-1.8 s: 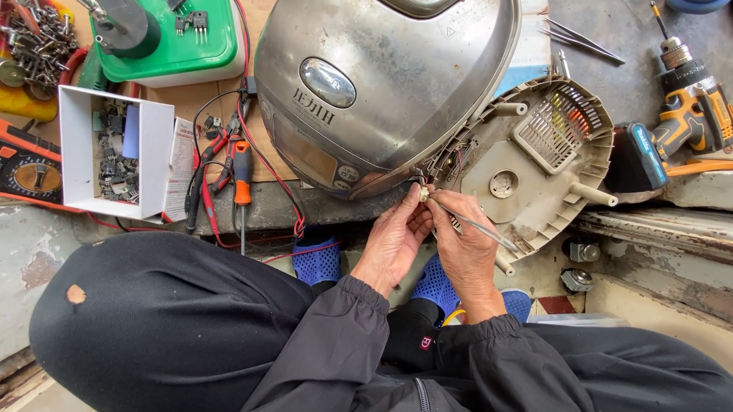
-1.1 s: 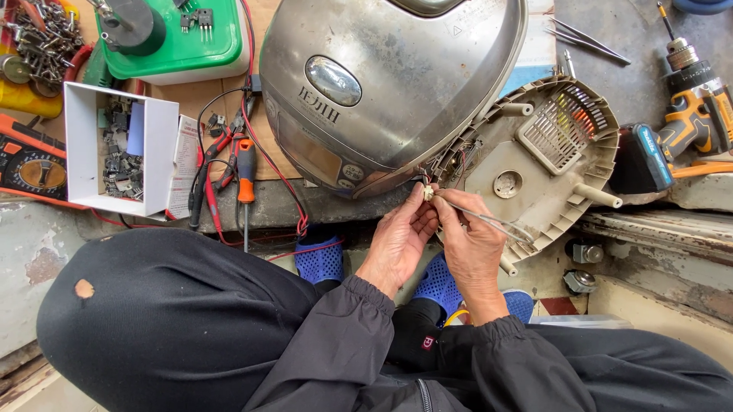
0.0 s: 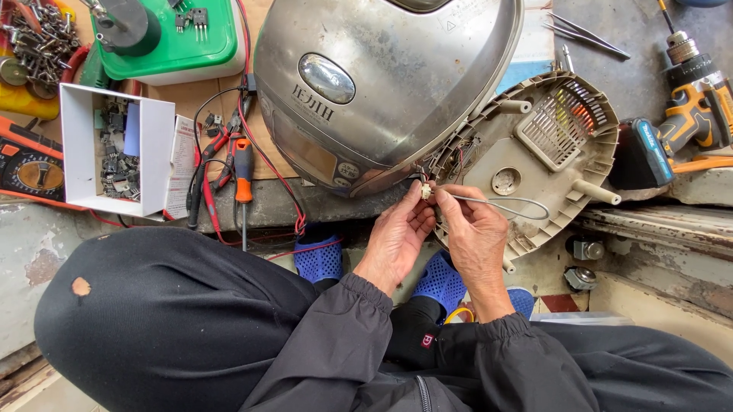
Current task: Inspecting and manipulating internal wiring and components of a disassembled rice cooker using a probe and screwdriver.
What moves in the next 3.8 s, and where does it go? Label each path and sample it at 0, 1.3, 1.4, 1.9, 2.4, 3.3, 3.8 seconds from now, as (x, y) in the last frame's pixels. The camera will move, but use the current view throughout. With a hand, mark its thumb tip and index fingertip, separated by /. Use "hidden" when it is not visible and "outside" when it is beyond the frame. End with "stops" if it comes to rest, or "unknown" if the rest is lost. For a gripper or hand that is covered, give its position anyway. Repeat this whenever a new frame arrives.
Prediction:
metal probe with loop handle: (493, 203) (513, 198) (508, 194) (499, 196) (498, 195) (494, 192) (490, 171)
right hand: (442, 198)/(438, 194) (457, 192)/(456, 189) (450, 193)/(450, 190) (441, 192)/(441, 190) stops

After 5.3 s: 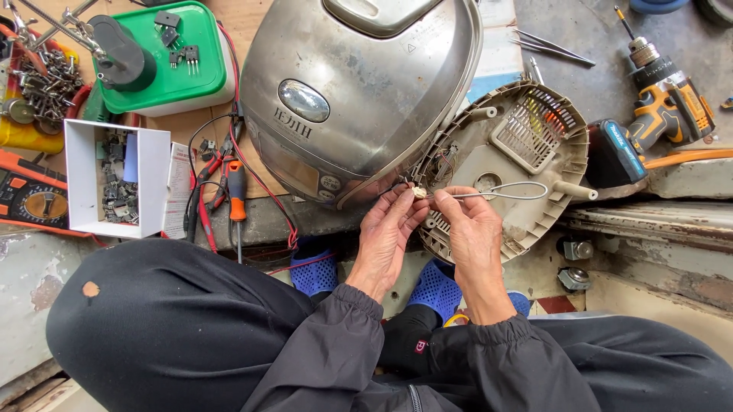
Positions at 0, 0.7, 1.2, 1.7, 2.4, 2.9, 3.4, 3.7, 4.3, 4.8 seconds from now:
metal probe with loop handle: (490, 193) (493, 189) (493, 174) (492, 174) (475, 200) (463, 208) (455, 211) (456, 215) (463, 220) (464, 219)
right hand: (444, 196)/(442, 191) (442, 183)/(448, 181) (438, 190)/(446, 182) (444, 185)/(446, 178) (426, 195)/(430, 192) (421, 196)/(426, 196) (417, 197)/(420, 196) (416, 197)/(421, 198) (423, 198)/(424, 196) (423, 198)/(425, 198)

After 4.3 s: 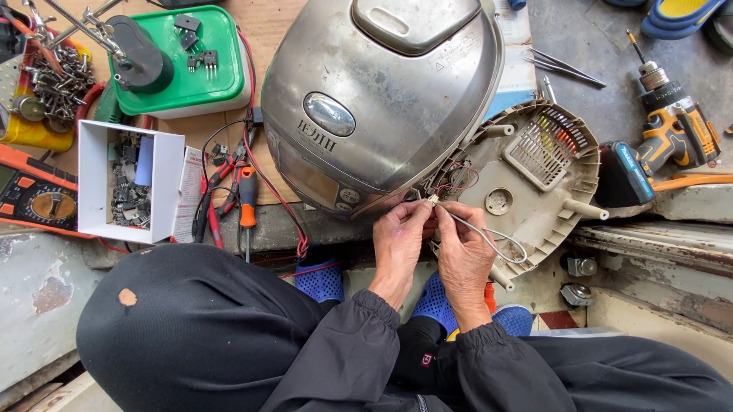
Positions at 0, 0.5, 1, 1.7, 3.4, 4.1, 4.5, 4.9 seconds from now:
metal probe with loop handle: (481, 232) (483, 232) (485, 229) (457, 240) (508, 196) (502, 209) (498, 217) (487, 213)
right hand: (441, 210)/(443, 208) (442, 210)/(444, 209) (442, 207)/(445, 207) (433, 208)/(437, 212) (485, 191)/(470, 188) (454, 192)/(447, 190) (449, 199)/(447, 196) (461, 211)/(469, 191)

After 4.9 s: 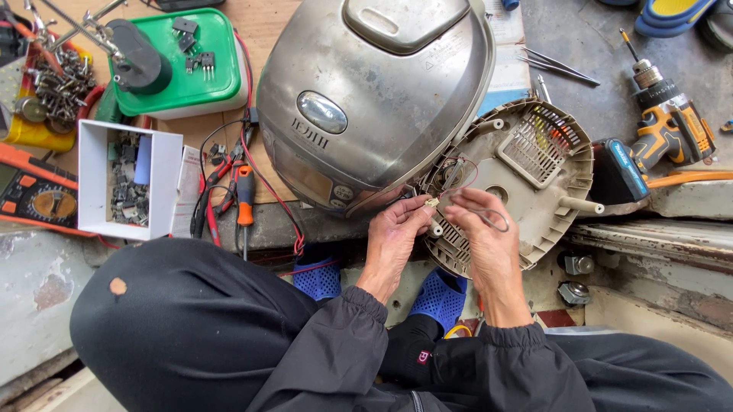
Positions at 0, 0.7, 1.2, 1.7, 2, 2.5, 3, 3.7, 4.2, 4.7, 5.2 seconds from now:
metal probe with loop handle: (481, 214) (504, 228) (487, 236) (484, 232) (486, 232) (470, 237) (473, 235) (453, 239) (443, 247) (461, 211) (476, 180)
small white wire connector: (433, 203) (423, 214) (427, 214) (425, 213) (425, 213) (426, 212) (425, 212) hidden hidden (439, 208) (458, 206)
right hand: (455, 211)/(463, 191) (480, 211)/(476, 207) (446, 219)/(450, 213) (448, 216)/(449, 212) (446, 216)/(449, 211) (438, 216)/(438, 211) (438, 217)/(438, 211) (432, 216)/(423, 210) (432, 221)/(419, 213) (481, 215)/(461, 202) (455, 199)/(449, 204)

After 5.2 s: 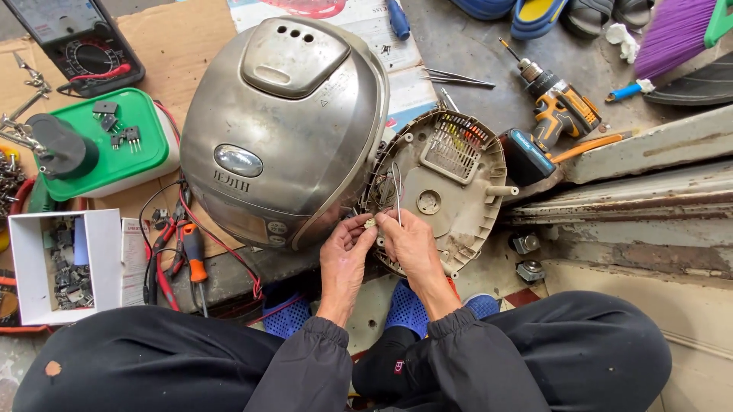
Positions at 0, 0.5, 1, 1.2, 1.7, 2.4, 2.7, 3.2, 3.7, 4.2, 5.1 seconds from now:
silver rice cooker body: (284, 135) (284, 135) (284, 135) (284, 135) (284, 135) (284, 135) (284, 135) (291, 150) (288, 148) (292, 158) (322, 156)
beige plastic base cover: (435, 195) (435, 195) (435, 195) (435, 195) (435, 195) (428, 199) (470, 144) (487, 111) (481, 96) stops
metal probe with loop handle: (397, 195) (422, 184) (485, 145) (471, 87) (461, 106) (461, 106) hidden hidden hidden hidden hidden
small white wire connector: (370, 223) (369, 226) (175, 246) stops
left hand: (376, 229)/(369, 215) (374, 231)/(366, 217) (360, 241)/(351, 221) (332, 270)/(330, 251) (178, 290)/(221, 308) (256, 252)/(214, 233) (251, 200)/(192, 168) (251, 169)/(195, 140) (242, 164)/(190, 139) (168, 160)/(182, 157) (169, 171)/(227, 160)
right hand: (382, 216)/(380, 222) (420, 200)/(417, 209) (480, 167)/(469, 173) (489, 112)/(476, 121) (490, 94)/(491, 89) (470, 239)/(473, 225) (520, 187)/(515, 175) (532, 129)/(539, 125) (489, 134)/(503, 112) (376, 53)/(382, 70) (393, 6)/(357, 36)

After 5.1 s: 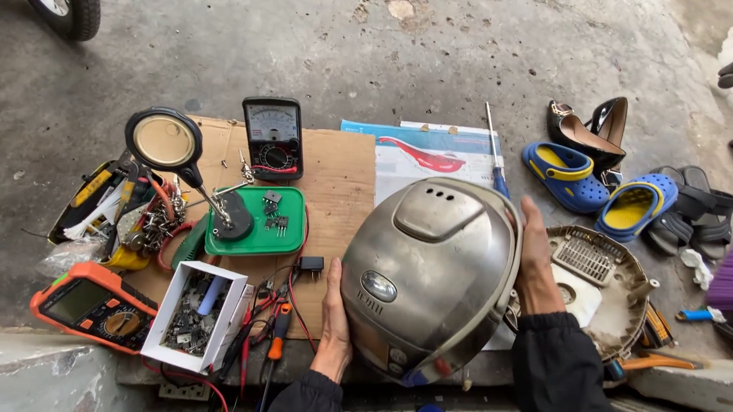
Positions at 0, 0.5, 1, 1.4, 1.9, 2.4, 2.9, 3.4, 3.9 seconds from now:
silver rice cooker body: (429, 280) (413, 257) (417, 266) (407, 275) (402, 277) (404, 267) (409, 269) (424, 260) (438, 270)
left hand: (332, 265)/(360, 263) (329, 263)/(358, 259) (337, 260)/(360, 250) (319, 276)/(341, 257) (327, 290)/(325, 281) (319, 272)/(328, 272) (324, 281)/(343, 281) (339, 284)/(348, 287) (370, 381)/(375, 366)
right hand: (527, 201)/(486, 205) (424, 153)/(431, 174) (401, 161)/(426, 178) (369, 181)/(402, 188) (516, 226)/(490, 221) (478, 277)/(456, 274) (484, 270)/(462, 268) (529, 279)/(495, 273) (703, 360)/(670, 343)

